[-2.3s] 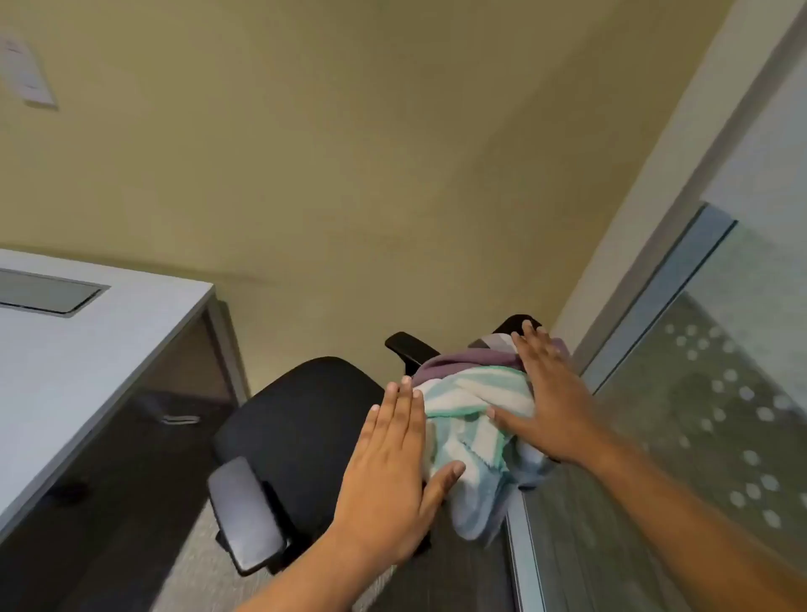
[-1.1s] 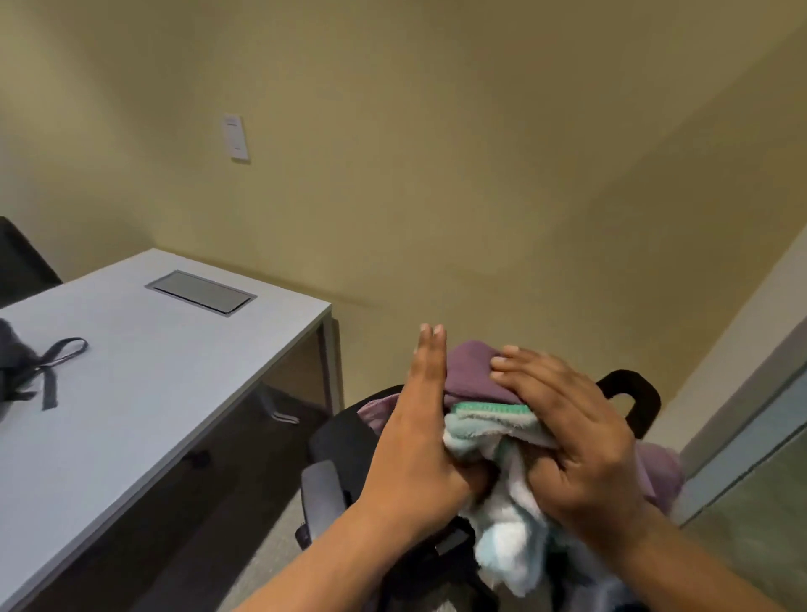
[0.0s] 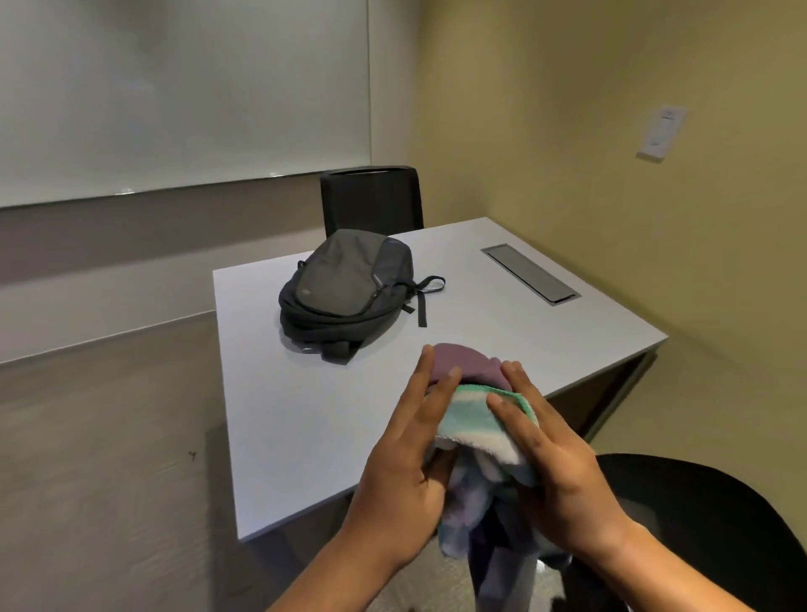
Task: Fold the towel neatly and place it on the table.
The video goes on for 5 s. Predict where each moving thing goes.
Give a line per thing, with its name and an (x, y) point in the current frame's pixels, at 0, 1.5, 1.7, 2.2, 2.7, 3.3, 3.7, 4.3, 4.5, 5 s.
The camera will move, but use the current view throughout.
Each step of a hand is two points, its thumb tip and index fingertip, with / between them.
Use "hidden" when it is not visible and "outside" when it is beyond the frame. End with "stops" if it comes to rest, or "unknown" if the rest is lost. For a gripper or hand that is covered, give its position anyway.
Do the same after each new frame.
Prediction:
green and white striped towel: (477, 427) (429, 345) (428, 355) (441, 357) (425, 335) (421, 329) (413, 319) (416, 323) (396, 322) (359, 316)
purple T-shirt with gray stripes: (467, 366) (418, 315) (412, 325) (424, 316) (428, 329) (475, 332) (505, 316) (508, 323) stops
left hand: (452, 441)/(460, 365) (435, 361)/(410, 331) (435, 368)/(415, 341) (434, 347)/(421, 349) (410, 333)/(408, 320) (410, 324)/(417, 308) (406, 310)/(411, 298) (405, 299)/(411, 301) (382, 306)/(384, 304) (269, 331)/(275, 331)
right hand: (486, 448)/(490, 383) (430, 341)/(427, 318) (421, 342)/(415, 323) (427, 330)/(415, 330) (438, 365)/(416, 348) (487, 348)/(474, 339) (509, 331)/(497, 322) (422, 314)/(405, 301) (421, 297)/(405, 294) (439, 267)/(426, 264)

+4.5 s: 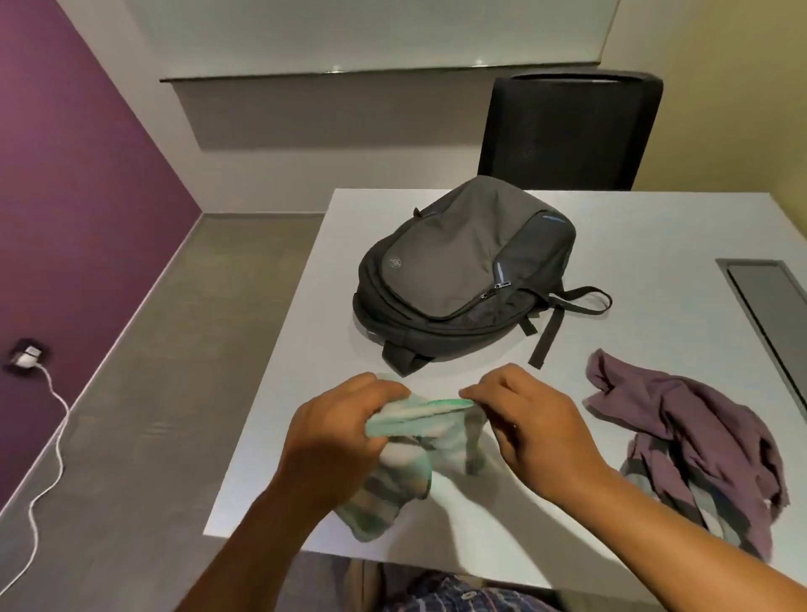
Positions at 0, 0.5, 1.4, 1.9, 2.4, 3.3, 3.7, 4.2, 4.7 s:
green and white striped towel: (414, 442) (363, 401) (401, 411) (399, 415) (398, 432) (390, 438) (419, 414) (459, 451) (447, 448)
left hand: (394, 412)/(408, 400) (236, 370)/(257, 363) (286, 334)/(293, 336) (274, 398)/(277, 396) (295, 451)/(278, 447) (306, 415)/(301, 382) (436, 467)/(440, 436) (426, 456)/(420, 416) (409, 436)/(384, 417)
right hand: (489, 408)/(462, 389) (549, 371)/(530, 348) (559, 339)/(546, 335) (552, 426)/(538, 416) (498, 473)/(506, 467) (425, 465)/(452, 427) (430, 427)/(432, 433) (516, 449)/(540, 434) (470, 458)/(487, 421)

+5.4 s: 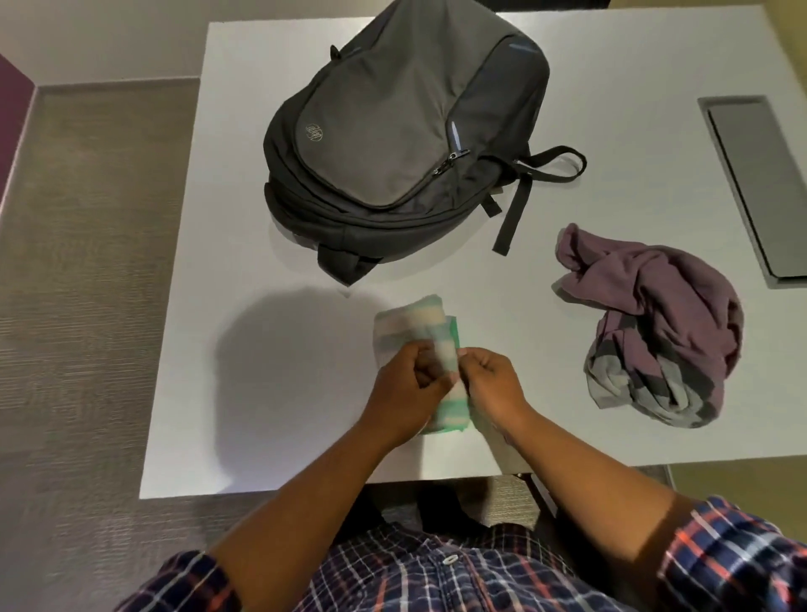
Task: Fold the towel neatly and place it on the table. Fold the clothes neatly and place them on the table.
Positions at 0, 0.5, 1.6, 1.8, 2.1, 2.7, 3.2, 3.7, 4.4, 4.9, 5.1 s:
green and white striped towel: (426, 338) (432, 357) (234, 207) (242, 191) (221, 207) stops
purple T-shirt with gray stripes: (659, 323) (659, 323) (659, 323) (659, 323) (659, 323) (688, 308) (688, 312) (582, 360) (433, 283) (410, 110) (406, 102)
left hand: (453, 370)/(442, 348) (435, 383)/(413, 343) (233, 225)/(224, 190) (239, 214)/(232, 176) (248, 240)/(219, 205) (431, 369)/(416, 321) (444, 373)/(425, 324) (474, 369)/(477, 338) (335, 199)/(380, 131) outside outside
right hand: (463, 355)/(444, 363) (470, 375)/(462, 362) (407, 341)/(430, 308) (407, 341)/(429, 307) (406, 342)/(428, 308) (649, 326)/(652, 299) (659, 319)/(658, 302) (503, 466)/(489, 396) (500, 220)/(462, 189) outside outside

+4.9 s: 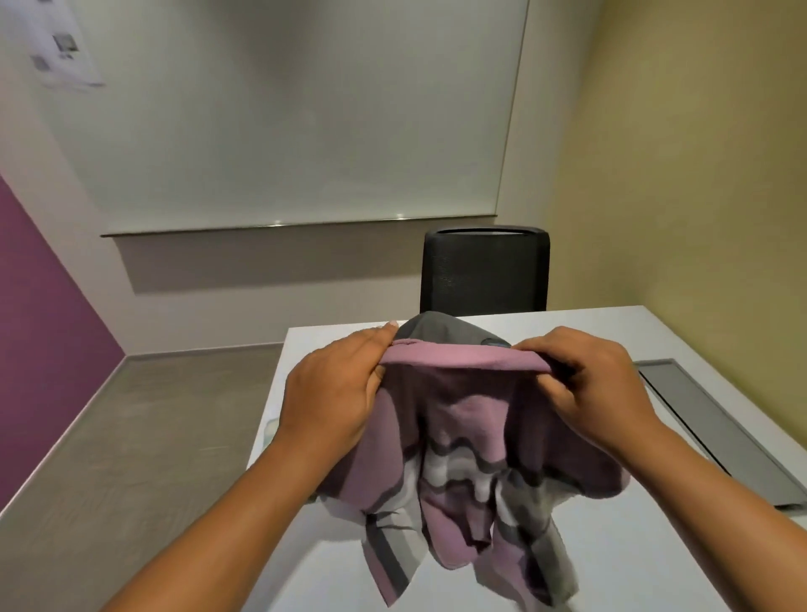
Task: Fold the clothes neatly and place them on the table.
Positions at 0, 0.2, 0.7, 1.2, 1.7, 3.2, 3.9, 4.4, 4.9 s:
purple T-shirt with gray stripes: (460, 442) (451, 429) (445, 438) (443, 430) (444, 370) outside (391, 472) (418, 355) (435, 478)
left hand: (379, 358)/(391, 324) (368, 318)/(380, 306) (355, 428)/(348, 369) (273, 334)/(294, 318) (243, 168)/(272, 139) outside (252, 358)/(243, 357) (213, 261)/(221, 244) (290, 341)/(310, 333)
right hand: (533, 367)/(513, 351) (555, 368)/(548, 363) (633, 344)/(604, 323) (638, 357)/(630, 342) (684, 271)/(678, 249) (488, 602)/(477, 537) (558, 327)/(544, 314) (752, 171)/(746, 192) (607, 303)/(585, 291)

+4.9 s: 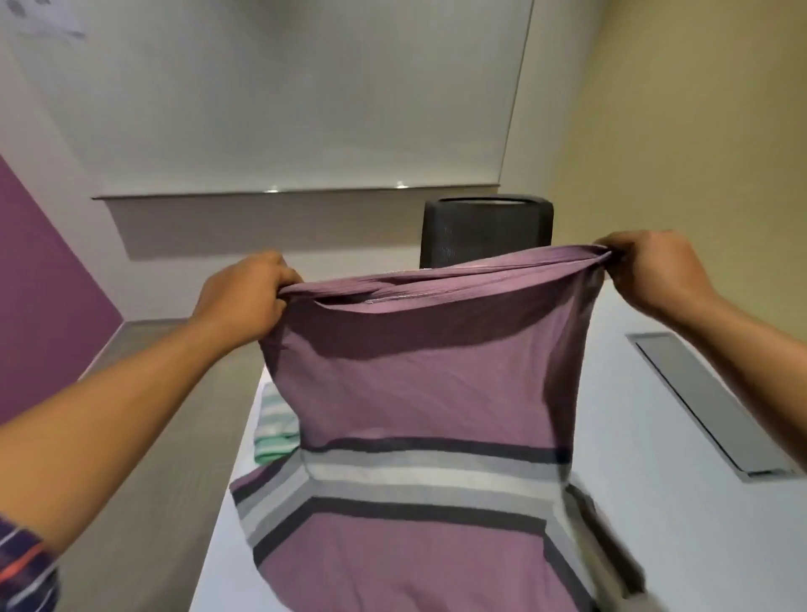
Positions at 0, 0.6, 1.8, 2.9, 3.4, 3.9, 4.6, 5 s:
purple T-shirt with gray stripes: (429, 435) (422, 510) (427, 562) (458, 558) (497, 560) (513, 557) (470, 527) (462, 549)
left hand: (283, 297)/(304, 290) (284, 578)/(290, 573) (272, 569)/(213, 566) outside/(342, 591) (470, 585)/(463, 539) (512, 597)/(492, 548) (471, 609)/(460, 586) outside/(411, 579)
right hand: (612, 263)/(591, 251) outside/(566, 587) outside/(499, 567) (428, 535)/(424, 546) (505, 482)/(494, 483) (607, 536)/(622, 541) (452, 564)/(440, 540) outside/(473, 571)

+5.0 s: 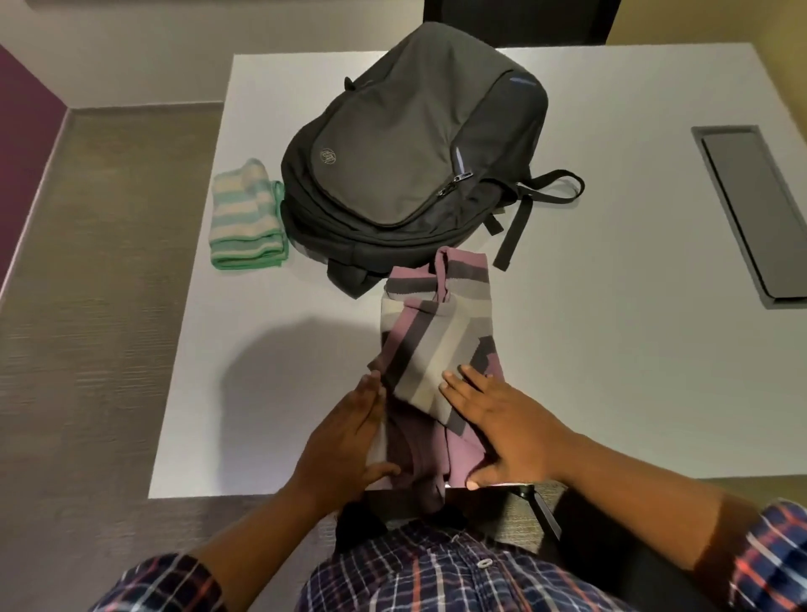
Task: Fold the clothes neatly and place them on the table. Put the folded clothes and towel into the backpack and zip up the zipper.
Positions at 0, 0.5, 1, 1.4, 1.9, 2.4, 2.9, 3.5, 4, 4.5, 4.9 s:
purple T-shirt with gray stripes: (436, 360) (439, 365) (436, 390) (435, 354) (426, 361) (390, 369) (248, 360) (234, 330) (243, 330) stops
black and gray backpack: (414, 154) (414, 154) (414, 154) (414, 154) (414, 154) (414, 154) (414, 154) (414, 154) (423, 160) (453, 205) (482, 278)
left hand: (403, 464)/(380, 383) (403, 423)/(421, 396) (381, 402)/(394, 402) (371, 337)/(386, 360) (428, 380)/(414, 341) (374, 385)/(380, 351) (235, 376)/(231, 342) (245, 379)/(233, 337) (236, 362)/(228, 329) (278, 328)/(268, 320) (374, 281)/(365, 267)
right hand: (465, 480)/(445, 379) (499, 440)/(460, 397) (478, 410)/(474, 395) (469, 334)/(478, 315) (427, 364)/(435, 325) (376, 400)/(399, 344) (245, 413)/(267, 365) (249, 370)/(264, 335) (375, 308)/(353, 244) (461, 378)/(445, 298) (571, 475)/(522, 391)

